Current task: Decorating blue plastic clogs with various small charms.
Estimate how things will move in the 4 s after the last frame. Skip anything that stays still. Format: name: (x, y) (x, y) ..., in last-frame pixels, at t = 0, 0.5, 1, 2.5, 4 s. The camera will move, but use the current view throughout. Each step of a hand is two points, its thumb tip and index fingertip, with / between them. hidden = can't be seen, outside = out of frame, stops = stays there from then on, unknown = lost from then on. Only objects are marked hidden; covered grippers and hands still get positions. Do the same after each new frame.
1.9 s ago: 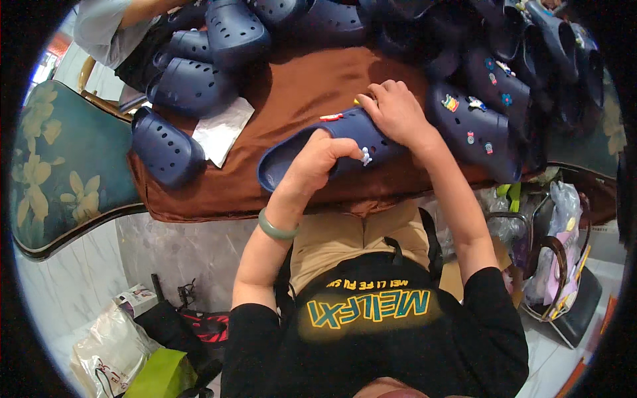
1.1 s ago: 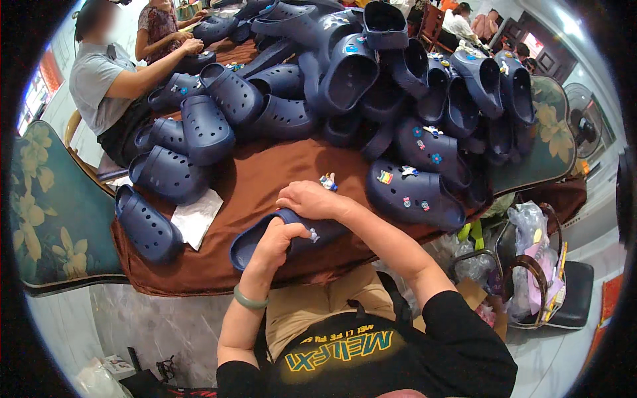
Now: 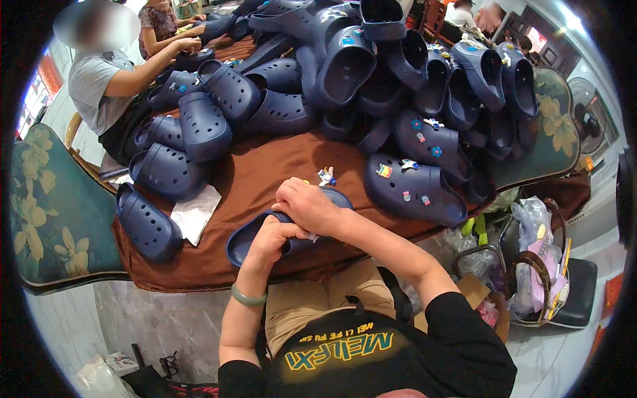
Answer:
navy clog with cartoon charms: (289, 229) (288, 227) (288, 223) (276, 239) (274, 238)
white and blue dog charm: (326, 176) (326, 176) (326, 176) (323, 177) (314, 214)
left hand: (303, 237)/(307, 222) (304, 228)/(309, 218) (304, 208)/(306, 213) (272, 235)/(279, 223) (293, 256)/(295, 229)
right hand: (277, 206)/(283, 200) (298, 179)/(301, 174) (325, 196)/(324, 188) (327, 178)/(328, 168) (313, 209)/(306, 187)

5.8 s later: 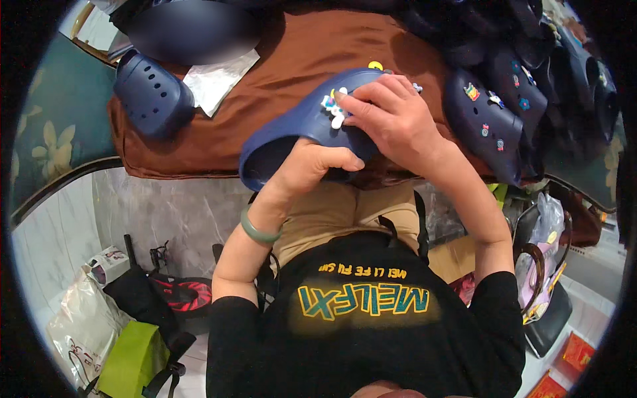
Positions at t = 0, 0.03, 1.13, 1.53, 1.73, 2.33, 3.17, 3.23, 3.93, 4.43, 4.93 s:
navy clog with cartoon charms: (314, 124) (312, 125) (306, 100) (299, 103) (300, 103) (300, 104) (306, 106) (307, 105) (301, 103) (300, 103) (294, 103)
red charm: (385, 76) (385, 76) (385, 76) (379, 76) (382, 79) (339, 122) (337, 122) (329, 116) (328, 107) (328, 107) (331, 113)
round yellow charm: (375, 66) (375, 66) (375, 66) (375, 66) (375, 66) (375, 66) (375, 66) (375, 66) (373, 71) (353, 91) (357, 91)
white and blue dog charm: (334, 107) (334, 107) (285, 75) (287, 78) (289, 77) (293, 78) (297, 83) (296, 79) stops
left hand: (356, 160)/(362, 128) (355, 160)/(361, 128) (286, 86)/(296, 77) (283, 86)/(291, 78) (287, 82)/(298, 75) (292, 80)/(305, 74) (327, 111)/(322, 93) (330, 111)/(325, 94) (330, 107)/(331, 98) (328, 113)/(328, 91) (332, 119)/(332, 95)
right hand: (364, 121)/(348, 98) (362, 124)/(346, 100) (408, 90)/(411, 76) (379, 80)/(381, 69) (384, 80)/(387, 70) (342, 123)/(338, 114) (329, 124)/(351, 122) (329, 119)/(349, 116) (371, 72)/(375, 65) (358, 96)/(362, 87) (364, 102)/(364, 88)

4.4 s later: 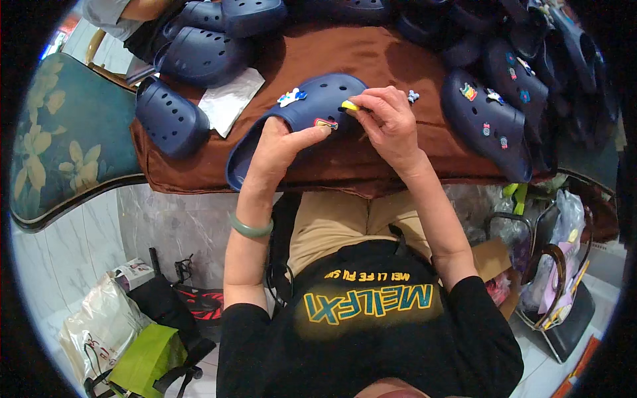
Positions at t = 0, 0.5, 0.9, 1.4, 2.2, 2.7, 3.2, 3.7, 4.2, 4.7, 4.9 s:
navy clog with cartoon charms: (301, 121) (296, 122) (299, 124) (296, 127) (293, 131) (295, 129) (295, 126) (309, 132) (307, 134) (306, 137) (303, 138)
red charm: (326, 123) (329, 128) (332, 131) (331, 136) (329, 130) (330, 127) (328, 123) (339, 150) (340, 150) (340, 152) (337, 145)
round yellow charm: (349, 105) (354, 106) (354, 107) (354, 113) (350, 108) (344, 94) (349, 96) (367, 120) (366, 121) (366, 125) (362, 126)
white and blue dog charm: (291, 97) (292, 99) (295, 102) (295, 104) (289, 106) (291, 103) (292, 98) (307, 111) stops
small gray bear charm: (412, 97) (412, 97) (412, 97) (412, 97) (412, 97) (412, 97) (410, 94) (408, 92) (363, 86) (341, 104) (340, 108)
left hand: (326, 129)/(326, 108) (330, 134)/(330, 112) (336, 138)/(331, 112) (336, 142)/(333, 117) (335, 135)/(330, 110) (333, 130)/(333, 114) (331, 130)/(330, 111) (341, 159)/(335, 123) (341, 160)/(336, 126) (343, 161)/(340, 131) (335, 153)/(334, 138)
right hand: (356, 110)/(357, 101) (361, 115)/(359, 102) (364, 128)/(359, 108) (362, 119)/(365, 110) (368, 108)/(348, 101) (342, 102)/(353, 94) (355, 92)/(350, 84) (409, 95)/(409, 86) (371, 94)/(367, 83) (353, 108)/(353, 101) (352, 109)/(351, 103)

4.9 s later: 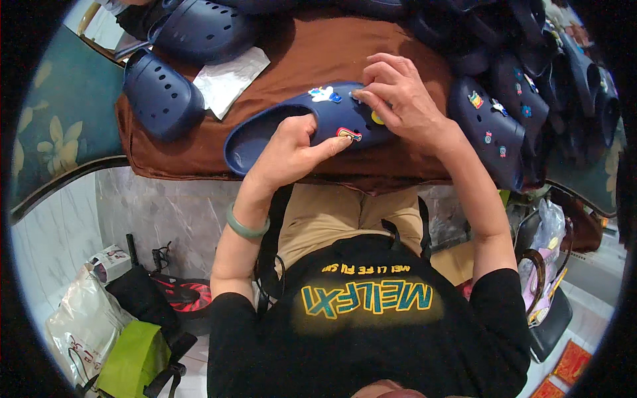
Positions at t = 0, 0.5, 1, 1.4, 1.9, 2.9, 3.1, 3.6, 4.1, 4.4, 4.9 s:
navy clog with cartoon charms: (312, 123) (310, 121) (332, 115) (429, 90) (484, 168) (548, 55) outside outside outside stops
red charm: (348, 134) (353, 136) (352, 141) (417, 121) (497, 198) hidden hidden hidden hidden hidden hidden
round yellow charm: (377, 117) (383, 115) (387, 117) (433, 62) (514, 166) hidden hidden hidden hidden hidden hidden
white and blue dog charm: (324, 95) (325, 91) (327, 92) (379, 87) (469, 172) (554, 28) hidden hidden hidden hidden hidden
small gray bear charm: (354, 96) (361, 93) (375, 91) (425, 51) (496, 151) hidden hidden hidden hidden hidden hidden
navy clog with Alice decorations: hidden outside outside outside outside (353, 47) (333, 90) (333, 89) (338, 103) (336, 100) (341, 95)
Alice banner charm: hidden hidden hidden hidden hidden outside (391, 30) (386, 37) (411, 73) (402, 72) (388, 62)
small blue charm: hidden hidden hidden hidden hidden outside (336, 39) (329, 48) (346, 67) stops
yellow and white charm: hidden hidden hidden hidden hidden (421, 25) (389, 68) (382, 77) (389, 113) (394, 110) (389, 108)
small pink round charm: hidden hidden hidden hidden hidden (403, 32) (375, 80) (367, 91) (369, 109) (369, 120) (367, 118)
left hand: (346, 143)/(345, 126) (355, 122)/(360, 112) (349, 140)/(357, 114) (391, 117)/(407, 100) (473, 205)/(468, 200) (323, 147)/(324, 128) (296, 182)/(297, 166) (353, 128)/(349, 110) (376, 106)/(377, 97) (376, 72)/(387, 75) (343, 43)/(386, 61)
right hand: (367, 98)/(364, 92) (367, 100)/(368, 95) (418, 94)/(411, 83) (360, 184)/(405, 130) (455, 205)/(464, 188) (565, 100)/(552, 83) unknown

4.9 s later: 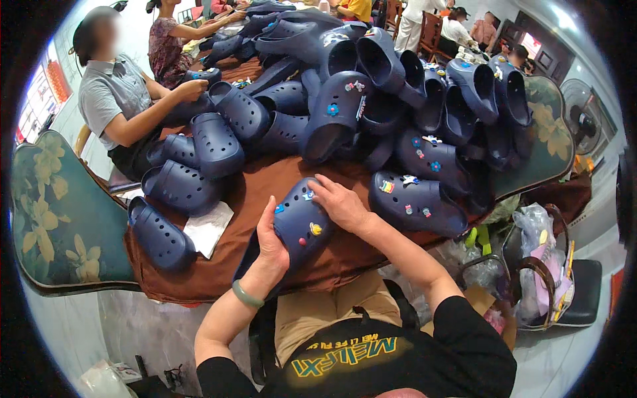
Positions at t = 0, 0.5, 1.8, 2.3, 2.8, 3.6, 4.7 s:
navy clog with Alice decorations: (291, 227) (290, 235) (291, 237) (279, 222) (283, 223) (280, 222) (273, 226)
Alice banner charm: (311, 194) hidden hidden hidden (334, 196) stops
small blue charm: (280, 209) (286, 211) hidden (328, 184) hidden hidden hidden
yellow and white charm: (316, 230) (321, 235) (319, 234) (302, 210) (308, 213) (309, 209) (328, 200)
small pink round charm: (303, 242) (306, 248) (303, 247) (291, 224) (298, 227) (296, 228) (294, 225)
left hand: (272, 196)/(305, 196) (272, 202)/(310, 204) (294, 226)/(299, 216) (269, 192)/(284, 190) (276, 198)/(290, 200) (274, 201)/(287, 202) (280, 216)/(291, 224)
right hand: (315, 202)/(314, 185) (307, 193)/(320, 196) (282, 189)/(286, 188) (327, 186)/(325, 178) (310, 220)/(306, 204) (311, 209)/(311, 208) (298, 232)/(297, 215)

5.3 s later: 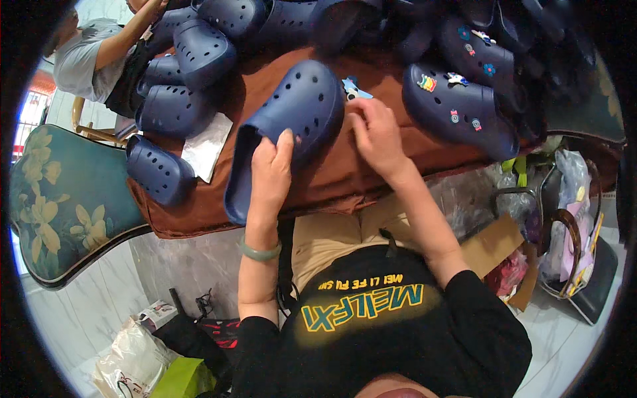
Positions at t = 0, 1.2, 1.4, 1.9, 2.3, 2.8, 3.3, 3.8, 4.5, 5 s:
navy clog with Alice decorations: (287, 131) (281, 158) (280, 159) (275, 162) (274, 165) (277, 167) (276, 146) stops
Alice banner charm: (356, 91) (337, 111) (332, 97) (295, 123) (283, 126) (282, 123) (273, 108) stops
yellow and white charm: (351, 96) (351, 96) (351, 96) (351, 96) (351, 96) (351, 96) (351, 96) (353, 100) (300, 149) (302, 143)
left hand: (286, 131)/(294, 134) (294, 156)/(294, 137) (294, 157)/(294, 138) (298, 162)/(296, 142) (299, 163)/(296, 144) (295, 156)/(299, 141) (280, 135)/(285, 126) (273, 131)/(284, 128) (273, 128)/(290, 132) (303, 143)/(295, 129)
right hand: (352, 116)/(352, 106) (349, 119)/(343, 109) (344, 102)/(338, 93) (319, 114)/(310, 110) (312, 118)/(298, 116) (318, 117)/(298, 123) (378, 87)/(375, 81) (351, 105)/(355, 97) (318, 169)/(303, 155) (327, 155)/(316, 145)

